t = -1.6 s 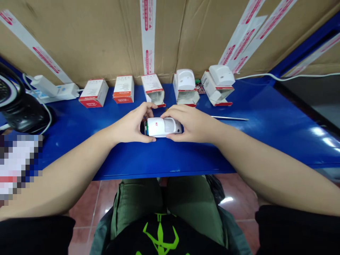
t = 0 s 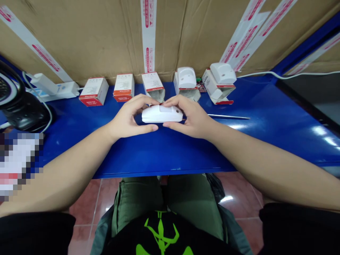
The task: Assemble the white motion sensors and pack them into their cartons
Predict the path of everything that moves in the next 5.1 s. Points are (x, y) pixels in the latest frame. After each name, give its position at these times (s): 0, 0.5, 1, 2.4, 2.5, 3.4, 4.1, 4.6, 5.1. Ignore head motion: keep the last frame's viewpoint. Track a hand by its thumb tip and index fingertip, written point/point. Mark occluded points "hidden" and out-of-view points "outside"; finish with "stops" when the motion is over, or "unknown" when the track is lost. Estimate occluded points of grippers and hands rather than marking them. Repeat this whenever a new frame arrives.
yellow and black screwdriver: (209, 115) (209, 115) (209, 115) (209, 115) (209, 115) (209, 115) (207, 114) (226, 93) outside
white motion sensor body: (162, 115) (155, 102) (122, 98) (151, 122) (151, 122) (152, 119) (152, 123) (150, 124) (149, 124)
left hand: (159, 129)/(158, 108) (151, 109)/(147, 92) (117, 83)/(130, 84) (161, 134)/(156, 116) (162, 134)/(156, 116) (163, 128)/(155, 112) (160, 133)/(156, 119) (157, 136)/(153, 120) (156, 136)/(153, 120)
right hand: (162, 126)/(161, 110) (170, 109)/(161, 95) (150, 118)/(151, 119) (162, 119)/(162, 122) (162, 118)/(162, 121) (163, 114)/(160, 117) (173, 108)/(176, 112) (206, 90)/(210, 97) unknown

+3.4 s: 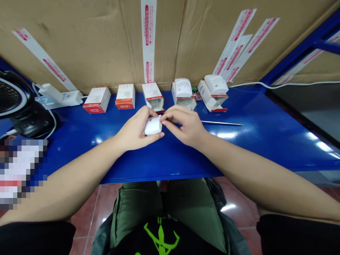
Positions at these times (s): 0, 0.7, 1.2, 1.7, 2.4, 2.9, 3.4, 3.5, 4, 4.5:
yellow and black screwdriver: (204, 122) (203, 122) (219, 103) outside (207, 127) (203, 129) (203, 128) (203, 128) (204, 127) (202, 130)
white motion sensor body: (152, 126) (152, 130) (150, 131) (150, 130) (146, 129) stops
left hand: (163, 135)/(155, 120) (160, 139)/(156, 126) (157, 142)/(153, 127) (156, 142)/(153, 127) (152, 138)/(157, 121) (152, 138)/(159, 129) (153, 139)/(159, 130) (153, 139)/(159, 130) (152, 139)/(157, 128) (152, 139)/(156, 129)
right hand: (163, 122)/(160, 125) (172, 116)/(175, 119) (201, 101)/(205, 106) unknown

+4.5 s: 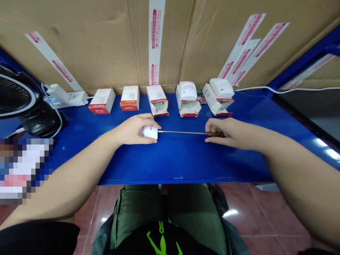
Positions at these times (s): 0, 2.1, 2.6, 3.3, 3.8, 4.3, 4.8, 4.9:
yellow and black screwdriver: (207, 134) (250, 142) stops
white motion sensor body: (149, 132) (142, 131) stops
left hand: (155, 141)/(160, 131) (46, 147)/(10, 143) unknown
right hand: (202, 140)/(210, 138) (239, 137)/(239, 130) (238, 138)/(236, 130) (237, 137)/(237, 129) (235, 138)/(237, 132) (234, 138)/(235, 133) (234, 138)/(236, 134) (237, 136)/(238, 132)

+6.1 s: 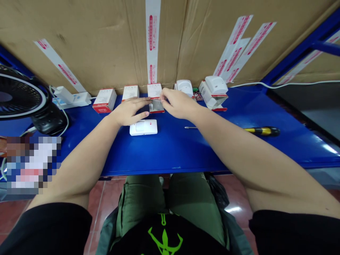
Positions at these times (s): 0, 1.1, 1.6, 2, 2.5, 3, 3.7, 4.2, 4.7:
white motion sensor body: (144, 127) (143, 129) (161, 135) (187, 93) (181, 98) (176, 93) (175, 93) (171, 98) (171, 97)
clear plastic bag: hidden (141, 113) (146, 108) (150, 109) (149, 114) (150, 114) (153, 114) (153, 116) (156, 116)
left hand: (149, 114)/(153, 103) (143, 118)/(146, 100) (142, 106)/(140, 108) (146, 113)/(146, 107) (153, 118)/(153, 114) (150, 118)/(151, 113) (151, 117)/(156, 114) (147, 116)/(151, 116) (149, 116)/(150, 118)
right hand: (162, 102)/(160, 103) (146, 127)/(138, 124) (168, 143)/(154, 130) (177, 92)/(174, 83) (164, 113)/(172, 87) (177, 91)/(175, 88) (176, 93)/(179, 88) (171, 100)/(176, 90) (168, 102)/(176, 91)

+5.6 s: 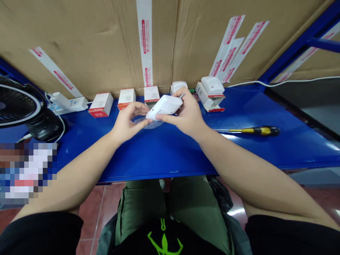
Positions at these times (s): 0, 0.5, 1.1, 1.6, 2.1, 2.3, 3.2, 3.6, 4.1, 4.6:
white motion sensor body: (164, 108) (164, 108) (164, 109) (164, 111) (155, 112) (151, 120) (152, 125) (153, 132) (153, 135) (154, 127)
clear plastic bag: (149, 123) (146, 131) (146, 131) (147, 132) (141, 131) (141, 142) (151, 142) (153, 138) (153, 133) (154, 125)
left hand: (154, 124)/(146, 112) (154, 119)/(152, 109) (155, 113)/(148, 118) (161, 125)/(159, 111) (153, 116)/(151, 96) (154, 116)/(152, 102) (155, 116)/(152, 113) (154, 116)/(150, 121) (156, 114)/(149, 118) (149, 108)/(142, 105)
right hand: (153, 118)/(171, 102) (162, 98)/(168, 98) (158, 105)/(170, 101) (156, 104)/(171, 104) (152, 120)/(158, 108) (151, 119)/(154, 113) (155, 118)/(160, 115) (157, 113)/(161, 111) (154, 110)/(158, 110) (157, 116)/(165, 114)

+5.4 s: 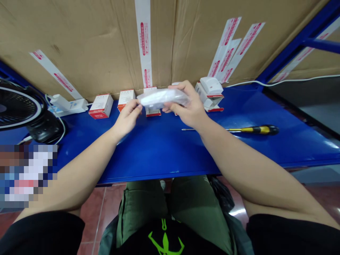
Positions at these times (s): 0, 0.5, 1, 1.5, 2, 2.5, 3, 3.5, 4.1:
white motion sensor body: (163, 98) (161, 107) (153, 111) hidden hidden hidden hidden hidden hidden
clear plastic bag: (162, 98) (161, 107) (153, 115) hidden hidden hidden hidden hidden hidden
red and white carton: (152, 105) (152, 105) (146, 98) (147, 102) (148, 100) stops
left hand: (144, 105)/(147, 107) (141, 115)/(147, 114) (139, 116)/(145, 117) (140, 118)/(147, 114) (142, 117)/(150, 110) (147, 117)/(150, 107) (143, 114)/(150, 106) (141, 115)/(149, 107) (140, 116)/(148, 109)
right hand: (160, 105)/(166, 94) (160, 112)/(163, 104) (157, 116)/(151, 114) (153, 100)/(147, 98) (155, 116)/(149, 111) (161, 114)/(154, 108) (156, 110)/(150, 110) (155, 103)/(149, 105) (151, 103)/(148, 105)

